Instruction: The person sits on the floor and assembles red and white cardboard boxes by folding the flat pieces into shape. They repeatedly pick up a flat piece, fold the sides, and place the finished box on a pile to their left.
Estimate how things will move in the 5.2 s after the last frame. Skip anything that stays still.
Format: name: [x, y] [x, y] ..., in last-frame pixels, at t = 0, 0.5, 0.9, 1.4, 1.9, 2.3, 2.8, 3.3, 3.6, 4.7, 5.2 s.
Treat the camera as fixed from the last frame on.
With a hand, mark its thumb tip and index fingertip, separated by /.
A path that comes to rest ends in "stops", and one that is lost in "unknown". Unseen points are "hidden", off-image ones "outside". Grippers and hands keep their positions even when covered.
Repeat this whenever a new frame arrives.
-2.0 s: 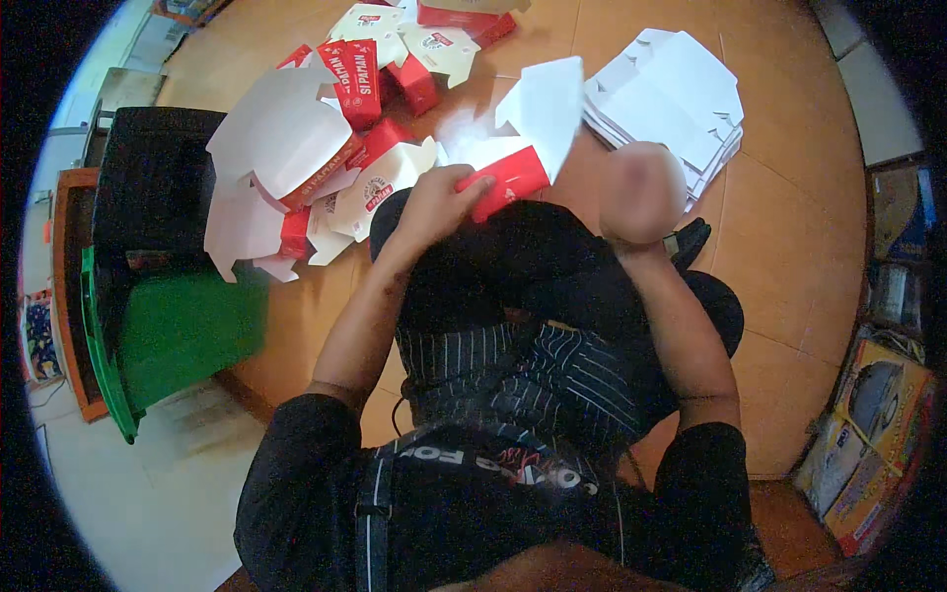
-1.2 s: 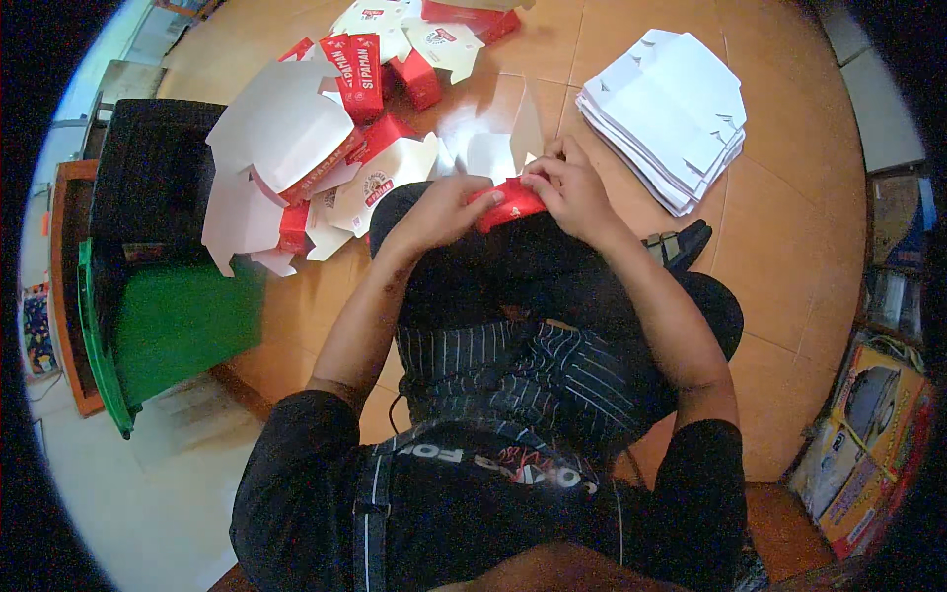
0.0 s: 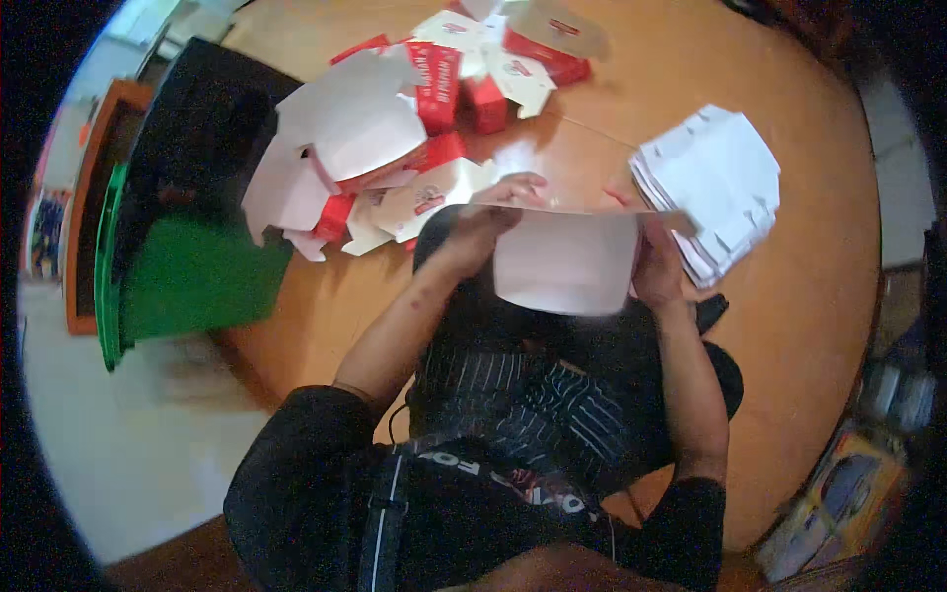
red and white cardboard box: [565, 252] [353, 123] [370, 84] [375, 91] [336, 87] [396, 79] stops
red and white cardboard box: hidden hidden [717, 179] [717, 179] [719, 181] [718, 157] [564, 183] [552, 207] [549, 208] [562, 199] [568, 168]
left hand: [520, 204]/[530, 184] [316, 110]/[315, 126] [316, 85]/[317, 95] [443, 179]/[433, 143] [417, 119]/[413, 96] [451, 186]/[451, 162] [540, 203]/[531, 198] [565, 216]/[564, 228] [572, 220]/[570, 227] [558, 210]/[551, 197] [521, 168]/[523, 178]
right hand: [653, 218]/[622, 194] [666, 189]/[652, 181] [656, 193]/[667, 174] [639, 170]/[646, 148] [650, 158]/[661, 149] [727, 137]/[731, 131] [640, 188]/[637, 179] [613, 201]/[622, 203] [604, 213]/[609, 207] [588, 222]/[594, 225] [639, 188]/[678, 165]

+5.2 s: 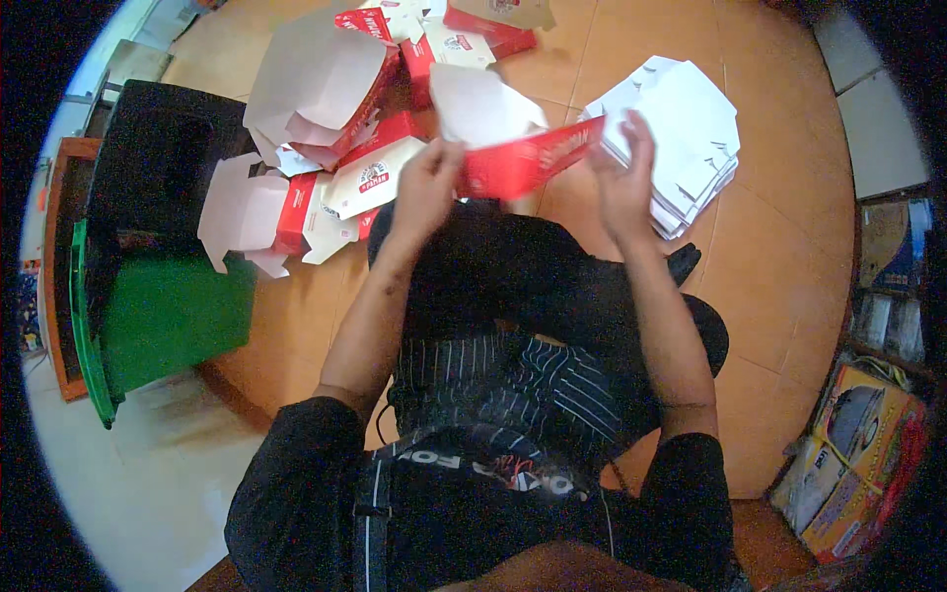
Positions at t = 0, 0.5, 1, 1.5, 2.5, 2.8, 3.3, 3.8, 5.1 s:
red and white cardboard box: [511, 141] [552, 134] [547, 189] [541, 187] [523, 177] [517, 185] [519, 162] [531, 194] [459, 103]
left hand: [460, 149]/[465, 159] [436, 132]/[436, 116] [496, 194]/[491, 193] [530, 225]/[527, 207] [506, 178]/[499, 186] [509, 188]/[501, 198] [525, 203]/[521, 173] [474, 166]/[487, 149] [549, 123]/[552, 125]
right hand: [588, 149]/[627, 120] [583, 181]/[582, 168] [559, 201]/[567, 204] [549, 218]/[552, 213] [559, 170]/[567, 155] [550, 183]/[556, 175] [555, 177]/[558, 170] [610, 156]/[577, 149] [592, 127]/[597, 108]

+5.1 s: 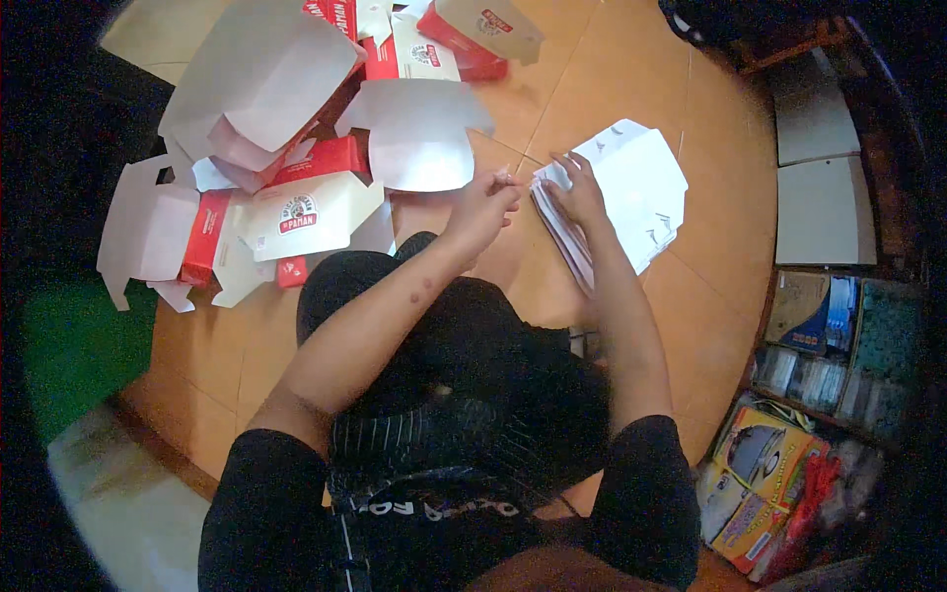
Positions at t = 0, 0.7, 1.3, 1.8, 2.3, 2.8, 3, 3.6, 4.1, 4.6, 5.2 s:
red and white cardboard box: [621, 192] [620, 188] [472, 265] [450, 248] [444, 242] [455, 235] [458, 234] [510, 250] [520, 205] [509, 225] [526, 230]
left hand: [520, 188]/[519, 186] outside [444, 350]/[479, 286] [480, 274]/[472, 273] [498, 276]/[487, 281] [487, 267]/[482, 269] [496, 272]/[490, 275] [508, 236]/[511, 217] [501, 212]/[510, 180] [511, 247]/[507, 232] [526, 266]/[520, 252]
right hand: [548, 183]/[557, 163] [624, 174]/[630, 166] [536, 299]/[515, 280] [541, 275]/[537, 263] [511, 281]/[514, 269] [521, 281]/[527, 276] [529, 275]/[534, 271] [537, 261]/[538, 256] [552, 254]/[549, 250] [535, 264]/[537, 255] [538, 263]/[536, 250]

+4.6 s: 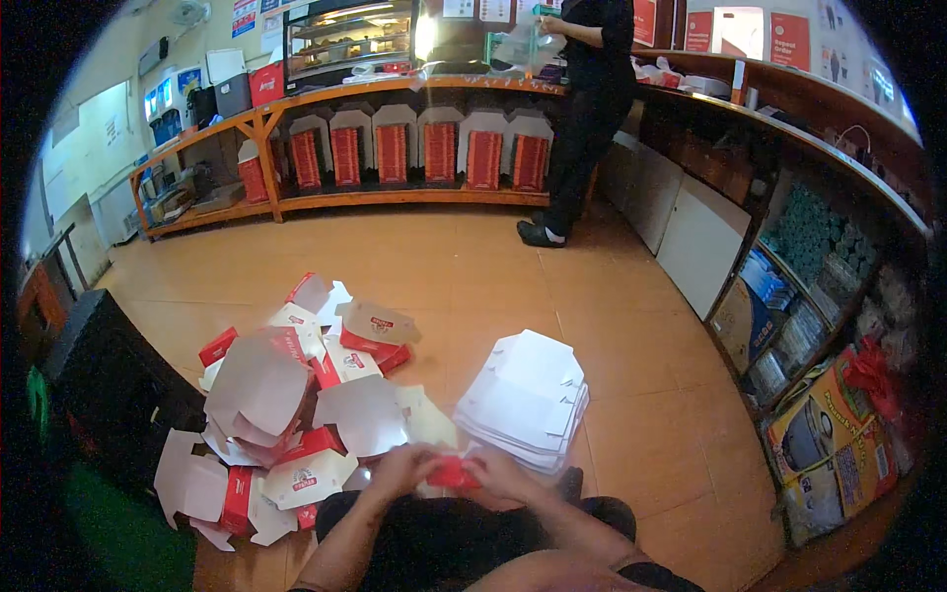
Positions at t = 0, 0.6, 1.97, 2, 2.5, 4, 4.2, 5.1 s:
red and white cardboard box: [441, 451] [452, 449] [445, 460] [443, 461] [437, 430] [461, 469] [463, 474] [429, 470]
left hand: [439, 461]/[435, 454] [454, 467]/[448, 461] [448, 465]/[445, 460] [448, 467]/[445, 462] [366, 426]/[382, 426] [435, 485]/[427, 478] [432, 485]/[423, 480] [397, 466]/[385, 467]
right hand: [463, 465]/[466, 460] [465, 463]/[462, 457] [466, 467]/[469, 463] [466, 469]/[468, 465] [502, 427]/[513, 402] [454, 493]/[456, 496] [453, 494]/[457, 500] [487, 447]/[489, 442]

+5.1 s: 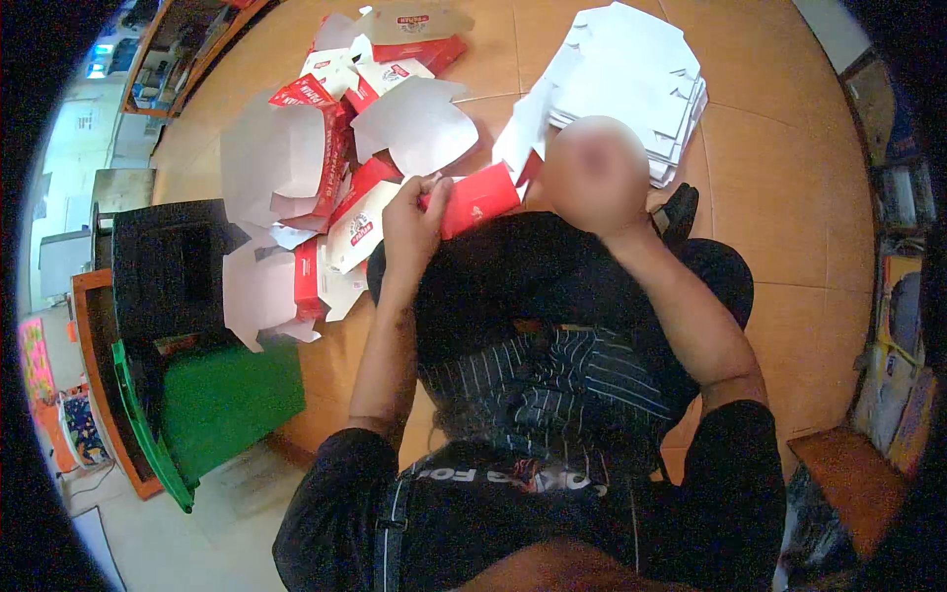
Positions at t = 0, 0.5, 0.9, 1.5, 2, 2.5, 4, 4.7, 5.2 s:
red and white cardboard box: [488, 184] [495, 191] [482, 193] [483, 177] [503, 170] [518, 185] [400, 47] stops
red and white cardboard box: hidden hidden hidden hidden hidden [620, 75] [620, 75] [493, 44] [445, 200]
left hand: [449, 184]/[437, 189] [475, 199]/[464, 207] [481, 209]/[472, 217] [526, 242]/[513, 206] [435, 185]/[409, 147] [435, 175]/[440, 168] [220, 252]/[229, 176] [423, 236]/[364, 172] [487, 190]/[486, 197]
right hand: [567, 144]/[569, 137] [516, 183]/[514, 170] [508, 194]/[512, 188] [513, 175]/[515, 156] [568, 143]/[565, 123] [556, 147]/[542, 144] [546, 95]/[551, 80] [540, 127]/[513, 123] [535, 155]/[533, 147]

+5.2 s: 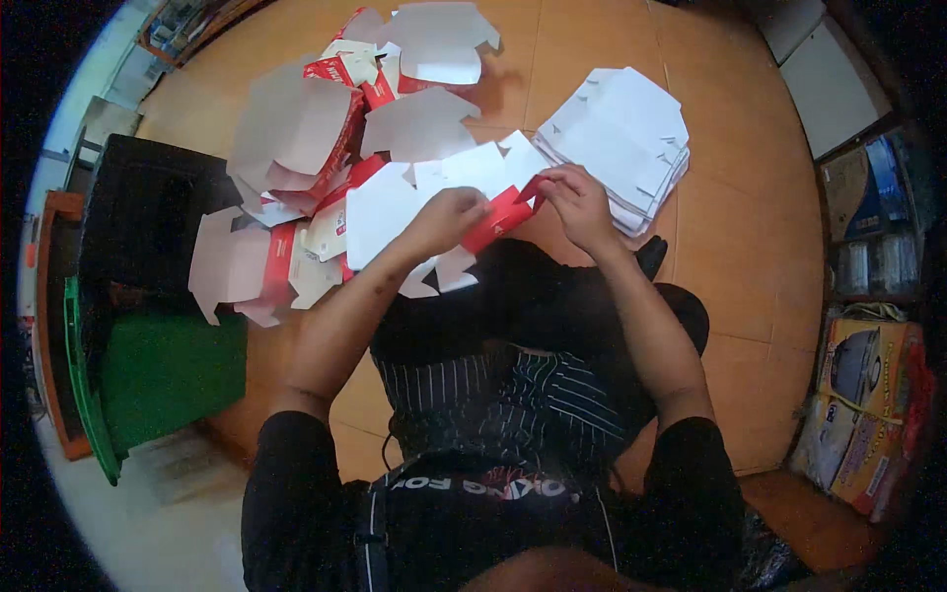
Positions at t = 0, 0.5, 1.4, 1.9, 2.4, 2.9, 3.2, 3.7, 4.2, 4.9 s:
red and white cardboard box: [451, 207] [476, 216] [480, 191] [510, 205] [504, 205] [506, 207] [504, 204] [500, 163] [518, 205] [528, 214]
left hand: [488, 208]/[483, 214] [501, 213]/[503, 222] [471, 183]/[457, 163] [497, 212]/[489, 200] [495, 199]/[483, 196] [496, 209]/[487, 206] [504, 212]/[498, 209] [409, 173]/[426, 181] [483, 212]/[486, 169] [485, 249]/[474, 238]
right hand: [540, 185]/[539, 178] [527, 208]/[529, 203] [539, 199]/[543, 205] [530, 209]/[535, 208] [527, 211]/[531, 212] [525, 213]/[529, 214] [527, 214]/[526, 209] [562, 181]/[586, 134] [530, 241]/[516, 230] [519, 247]/[513, 240]

